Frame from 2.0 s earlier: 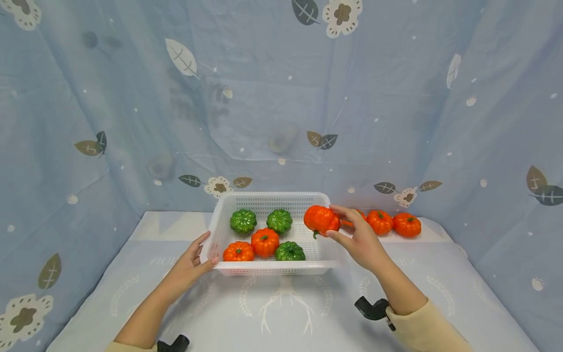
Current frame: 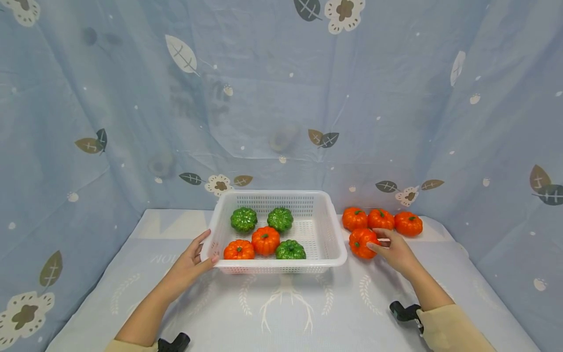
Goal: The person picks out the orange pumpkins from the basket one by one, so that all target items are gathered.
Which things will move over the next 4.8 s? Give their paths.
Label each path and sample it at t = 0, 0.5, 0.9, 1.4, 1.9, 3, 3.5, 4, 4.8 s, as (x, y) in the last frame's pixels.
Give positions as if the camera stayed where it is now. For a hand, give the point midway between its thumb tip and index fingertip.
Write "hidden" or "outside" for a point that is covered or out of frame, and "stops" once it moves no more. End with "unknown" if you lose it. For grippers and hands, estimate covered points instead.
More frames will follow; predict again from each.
right hand: (367, 238) (371, 236) (369, 239) (370, 239) (369, 239) (370, 238) (372, 230) (352, 228) (296, 229)

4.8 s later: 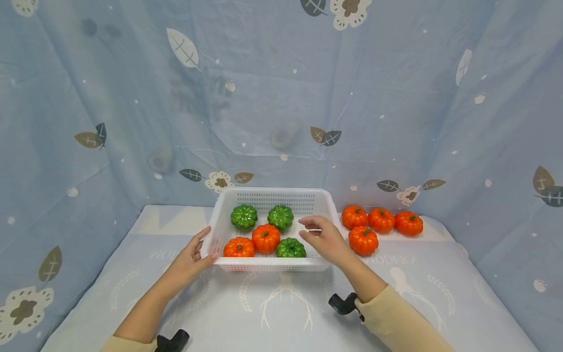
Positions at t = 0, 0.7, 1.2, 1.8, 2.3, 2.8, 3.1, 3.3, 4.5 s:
orange pumpkin: (266, 239) (266, 239) (266, 239) (266, 239) (267, 240) (267, 239) (269, 233) (271, 230) (337, 219)
right hand: (297, 228) (271, 232) (264, 233) (263, 237) (264, 237) (265, 234) (266, 230) (269, 227) (340, 216)

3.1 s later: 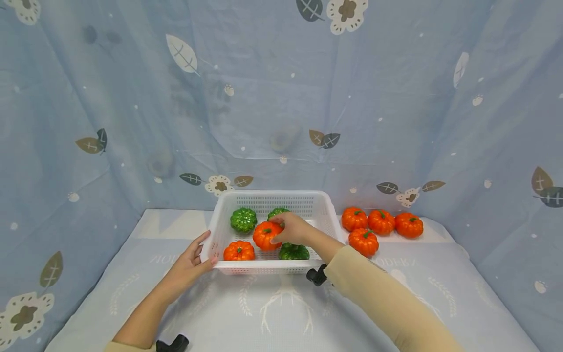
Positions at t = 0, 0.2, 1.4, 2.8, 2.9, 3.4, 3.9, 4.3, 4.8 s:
orange pumpkin: (268, 236) (271, 233) (336, 222) (395, 242) stops
right hand: (266, 233) (269, 230) (340, 218) (397, 239) stops

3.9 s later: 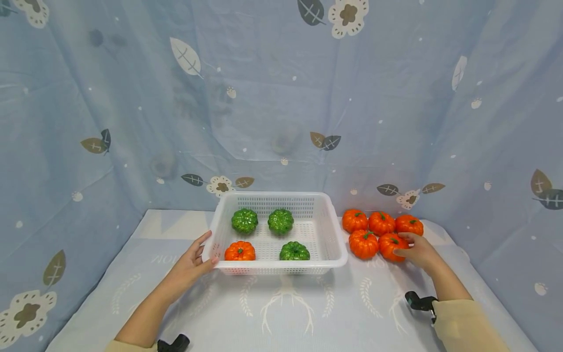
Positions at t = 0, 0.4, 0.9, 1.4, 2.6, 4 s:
right hand: (395, 243) (395, 244) (395, 242) (393, 232) (325, 227) (245, 239)

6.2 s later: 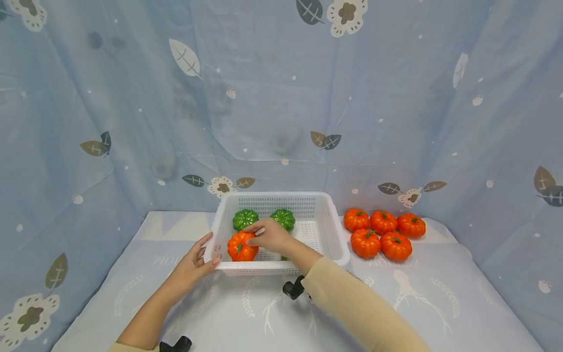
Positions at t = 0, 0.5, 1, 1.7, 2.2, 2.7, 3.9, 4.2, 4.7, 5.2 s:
orange pumpkin: (243, 246) (252, 235) (275, 225) (338, 223) (382, 228) (416, 233) (428, 251) stops
right hand: (241, 239) (252, 228) (277, 218) (343, 218) (388, 223) (423, 230) (440, 246) stops

